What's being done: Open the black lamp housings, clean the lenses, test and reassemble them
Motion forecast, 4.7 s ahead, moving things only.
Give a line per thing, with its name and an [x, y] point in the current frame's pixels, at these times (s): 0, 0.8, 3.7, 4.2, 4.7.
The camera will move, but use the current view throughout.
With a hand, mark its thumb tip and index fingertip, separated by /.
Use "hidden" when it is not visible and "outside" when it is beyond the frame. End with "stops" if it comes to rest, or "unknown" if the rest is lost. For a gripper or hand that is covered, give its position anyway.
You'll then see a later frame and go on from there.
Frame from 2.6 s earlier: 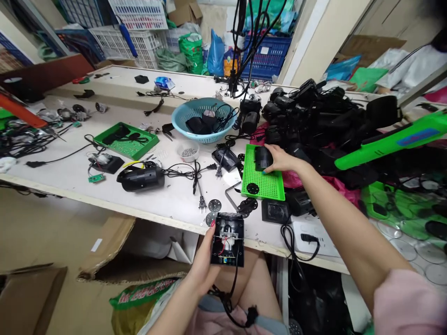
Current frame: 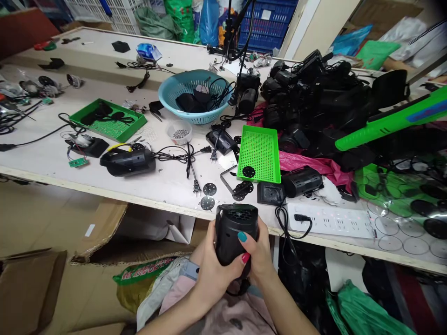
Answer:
black lamp body with cord: [235, 236] [199, 212] [178, 97] stops
black curved lamp cover: [235, 236] [200, 208] [178, 93] stops
left hand: [245, 248]/[225, 218] [199, 206]/[203, 205] [183, 95]/[198, 98] unknown
right hand: [238, 233]/[238, 213] [218, 237]/[214, 243] [254, 205]/[242, 196] [317, 244]/[308, 239] [291, 188]/[314, 167]

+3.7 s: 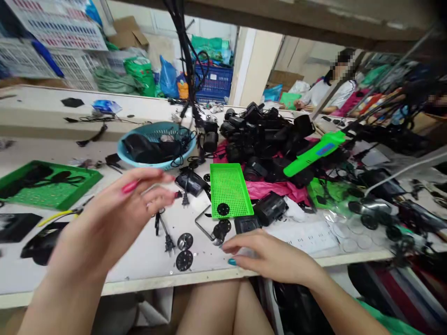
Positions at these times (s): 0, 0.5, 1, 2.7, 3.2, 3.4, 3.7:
black lamp body with cord: [271, 212] [271, 212] [272, 211] outside outside stops
black curved lamp cover: [270, 207] [270, 207] [270, 206] [207, 333] outside stops
right hand: [235, 256]/[222, 247] [302, 276]/[295, 271] [267, 218]/[279, 193] [274, 237]/[275, 233] stops

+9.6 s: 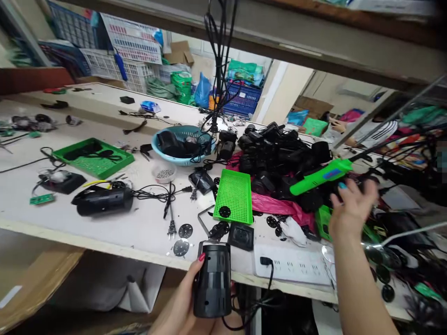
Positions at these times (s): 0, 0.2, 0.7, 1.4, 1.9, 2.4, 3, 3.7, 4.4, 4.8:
black lamp body with cord: [212, 281] [214, 285] [217, 292] [224, 303] [223, 308] [224, 309] [226, 310] [214, 305] [214, 296] [211, 295]
black curved lamp cover: [213, 280] [214, 284] [218, 292] [224, 303] [223, 308] [225, 309] [227, 310] [215, 305] [214, 297] [212, 295]
green electric screwdriver: [321, 177] [316, 178] [318, 251] [305, 299] [310, 311] [330, 325] [334, 314] [330, 310] [332, 330] [325, 319]
left hand: [205, 255]/[217, 262] [206, 259]/[215, 260] [219, 272]/[214, 246] [211, 264]/[223, 258] [218, 273]/[221, 262] unknown

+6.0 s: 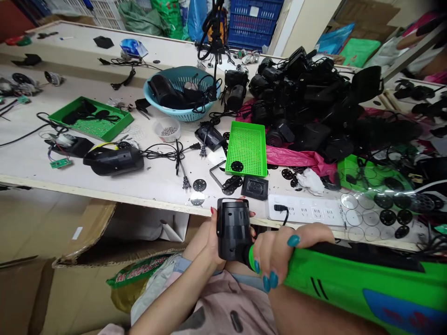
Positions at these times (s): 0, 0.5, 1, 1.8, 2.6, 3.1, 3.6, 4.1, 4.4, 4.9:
black lamp body with cord: [233, 230] [236, 228] [237, 228] [237, 224] [236, 231] [235, 232] [228, 229] [227, 229] [223, 229] [225, 223]
black curved lamp cover: [234, 230] [237, 228] [237, 228] [238, 224] [239, 231] [238, 232] [249, 222] [247, 153] stops
green electric screwdriver: hidden hidden hidden [388, 179] [341, 98] stops
left hand: [214, 204]/[248, 206] [217, 202]/[256, 214] [219, 203]/[248, 212] [234, 229]/[231, 201] [222, 201]/[237, 198] [224, 203]/[238, 199] [222, 203]/[236, 201] [216, 203]/[242, 213] [215, 203]/[242, 216] [214, 205]/[230, 206]
right hand: [332, 272]/[290, 264] [357, 264]/[312, 249] [362, 269]/[332, 248] [407, 188]/[363, 168] [239, 250]/[236, 210] [240, 252]/[236, 210] [252, 245]/[250, 198] [243, 169]/[246, 139] [243, 169]/[245, 142] [257, 209]/[253, 203]

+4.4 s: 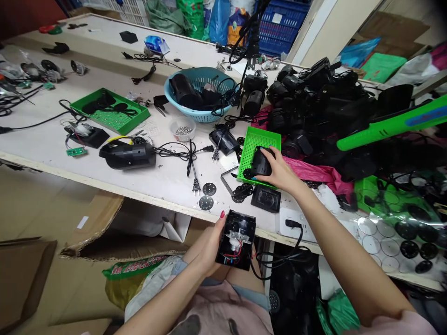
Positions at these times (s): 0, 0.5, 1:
left hand: [230, 211]/[255, 229] [226, 212]/[241, 215] [231, 234]/[236, 219]
right hand: [256, 177]/[261, 149] [273, 223]/[268, 216] [260, 242]/[251, 233]

